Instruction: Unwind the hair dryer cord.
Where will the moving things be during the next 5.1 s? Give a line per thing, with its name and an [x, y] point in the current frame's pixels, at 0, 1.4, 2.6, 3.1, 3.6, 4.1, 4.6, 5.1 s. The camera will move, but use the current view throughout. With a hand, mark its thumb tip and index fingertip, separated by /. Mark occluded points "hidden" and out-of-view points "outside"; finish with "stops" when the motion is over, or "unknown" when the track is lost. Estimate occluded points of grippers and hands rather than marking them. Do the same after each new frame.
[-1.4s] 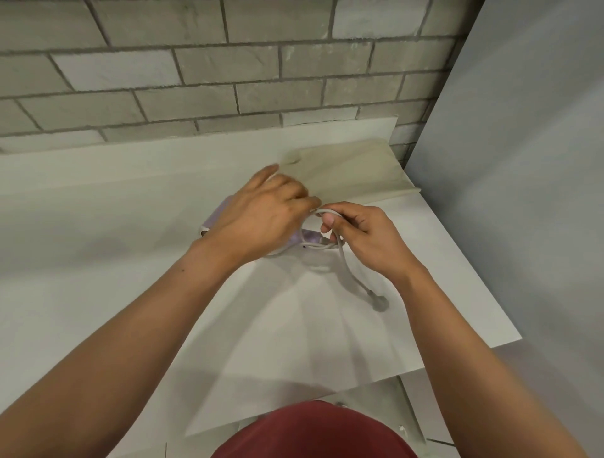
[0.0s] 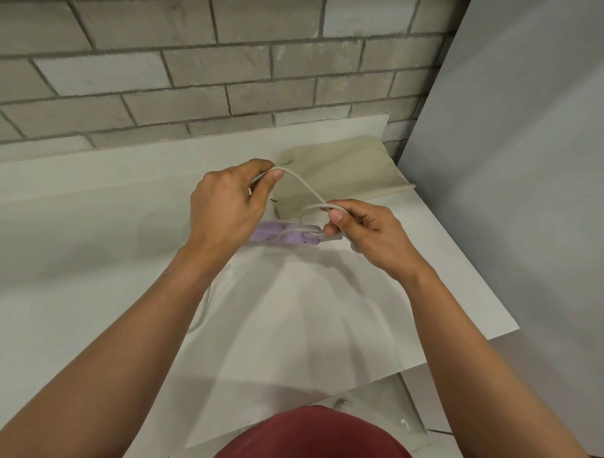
purple hair dryer with grey cord: [266, 231] [256, 239] [239, 233] [235, 222] [235, 222] [232, 219] [231, 224] [240, 234]
left hand: [276, 165]/[273, 169] [268, 271]/[272, 285] [291, 257]/[294, 254] [286, 245]/[293, 245] [305, 241]/[302, 250] [296, 234]/[292, 242] [303, 235]/[299, 245] [309, 235]/[310, 243]
right hand: [334, 210]/[322, 211] [342, 224]/[335, 215] [315, 259]/[309, 247] [345, 232]/[345, 231] [324, 232]/[319, 225] [366, 220]/[362, 190] [332, 205]/[331, 201] [394, 160]/[391, 161]

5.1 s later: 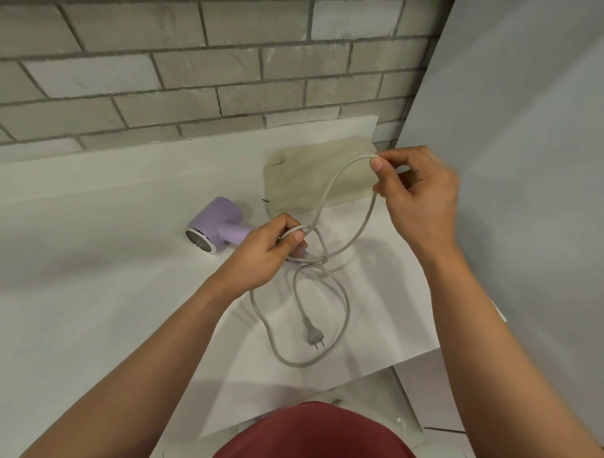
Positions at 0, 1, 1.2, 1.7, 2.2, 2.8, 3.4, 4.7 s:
left hand: [298, 232]/[299, 240] [292, 226]/[296, 240] [295, 222]/[296, 237] [310, 242]/[307, 246] [297, 211]/[288, 233] [302, 238]/[281, 249] [305, 232]/[280, 242] [275, 232]/[273, 254]
right hand: [378, 156]/[375, 158] [358, 174]/[355, 171] [332, 216]/[311, 182] [343, 159]/[343, 153] [348, 209]/[325, 169] [338, 162]/[335, 158] [314, 199]/[309, 194] [364, 159]/[358, 158]

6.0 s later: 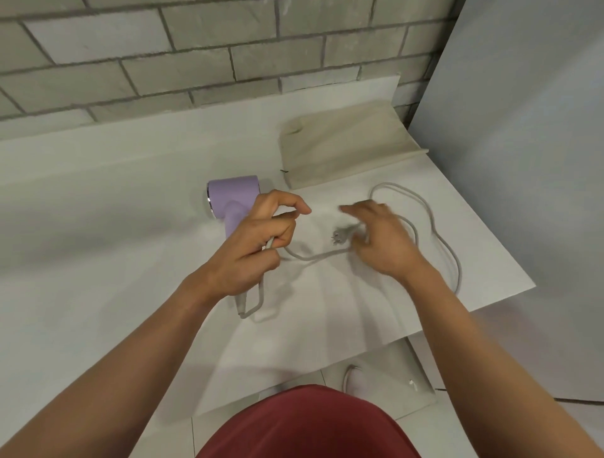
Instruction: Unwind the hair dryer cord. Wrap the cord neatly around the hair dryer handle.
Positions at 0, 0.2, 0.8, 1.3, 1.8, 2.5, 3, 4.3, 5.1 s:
purple hair dryer with grey cord: [236, 212] [234, 215] [223, 228] [227, 232] [224, 229] [231, 219] [206, 241] [202, 193] [224, 177]
left hand: [268, 257]/[277, 247] [273, 264]/[277, 255] [274, 284]/[278, 259] [306, 336]/[297, 350] [272, 326]/[270, 317] [219, 262]/[243, 255] [220, 243]/[231, 233] [243, 204]/[239, 179] [258, 182]/[290, 133]
right hand: [355, 235]/[343, 206] [291, 255]/[280, 232] [302, 241]/[293, 235] [358, 282]/[351, 283] [320, 322]/[312, 300] [308, 352]/[302, 330] [290, 244]/[298, 237] [243, 167]/[245, 166] [294, 157]/[310, 151]

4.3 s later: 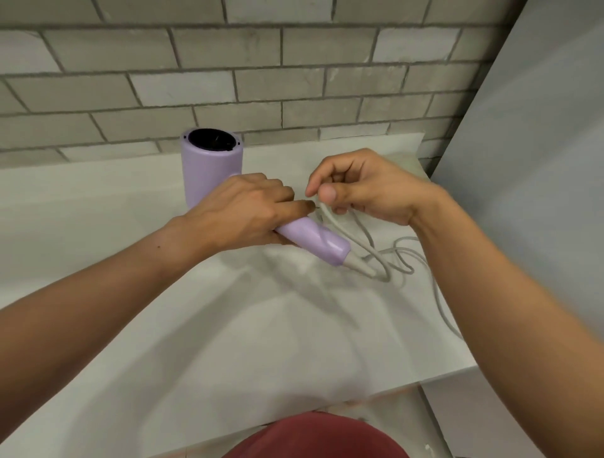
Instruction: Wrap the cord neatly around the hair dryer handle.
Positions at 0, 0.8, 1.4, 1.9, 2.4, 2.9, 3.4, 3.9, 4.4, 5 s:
purple hair dryer with grey cord: [269, 215] [284, 205] [272, 186] [289, 233] [295, 225] [282, 216] [271, 209] [289, 223] [296, 217] [275, 208]
left hand: [295, 229]/[295, 207] [310, 211]/[345, 173] [303, 191]/[321, 152] [312, 236]/[356, 218] [322, 227]/[355, 200] [313, 222]/[361, 182] [296, 210]/[334, 186] [308, 226]/[341, 208] [318, 225]/[356, 184] [303, 210]/[337, 176]
right hand: [317, 195]/[311, 196] [347, 192]/[358, 189] [343, 268]/[331, 263] [352, 193]/[352, 198] [365, 195]/[366, 202] [364, 235]/[361, 237] [359, 245]/[352, 244] [360, 202]/[360, 200] [359, 216]/[353, 213] [340, 261]/[330, 258]

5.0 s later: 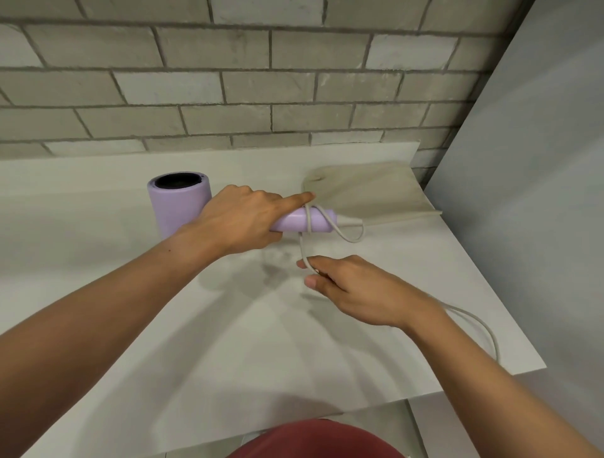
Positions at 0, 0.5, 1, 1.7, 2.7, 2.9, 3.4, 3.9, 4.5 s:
purple hair dryer with grey cord: [245, 219] [257, 232] [256, 249] [265, 240] [292, 257] [293, 260] [295, 248] [291, 218] [288, 218]
left hand: [276, 221]/[313, 188] [306, 253]/[283, 232] [317, 282]/[282, 253] [331, 277]/[309, 228] [276, 234]/[260, 212] [276, 237]/[264, 216] [265, 222]/[258, 201] [266, 198]/[249, 190] [266, 198]/[243, 189]
right hand: [307, 277]/[300, 272] [329, 213]/[329, 210] [320, 237]/[315, 228] [322, 275]/[323, 230] [345, 284]/[335, 258] [359, 275]/[341, 263] [354, 258]/[343, 256] [336, 267]/[325, 250] [360, 273]/[353, 280]

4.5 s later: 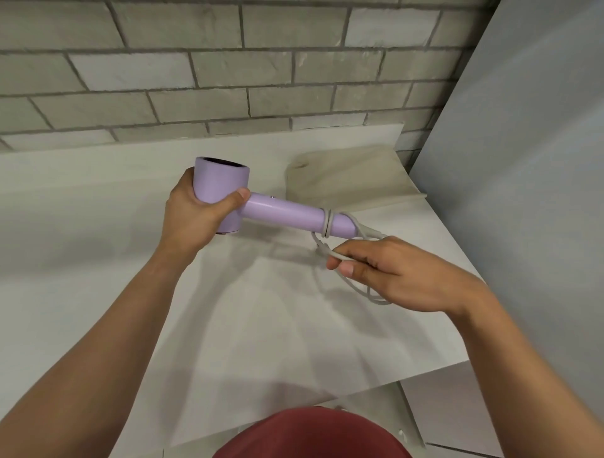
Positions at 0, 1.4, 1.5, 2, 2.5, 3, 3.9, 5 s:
purple hair dryer with grey cord: [266, 209] [269, 200] [267, 186] [264, 186] [265, 203] [275, 221] [272, 181] [278, 225]
left hand: [242, 188]/[218, 180] [229, 175]/[218, 158] [227, 165]/[213, 152] [233, 163]/[213, 156] [246, 182]/[217, 169] [245, 192]/[236, 165] [235, 160]/[222, 150] [266, 203]/[240, 177]
right hand: [342, 263]/[336, 270] [324, 237]/[321, 258] [313, 239]/[297, 230] [323, 259]/[305, 243] [353, 226]/[347, 231] [351, 192]/[343, 181] [314, 228]/[300, 218] [375, 205]/[365, 203]

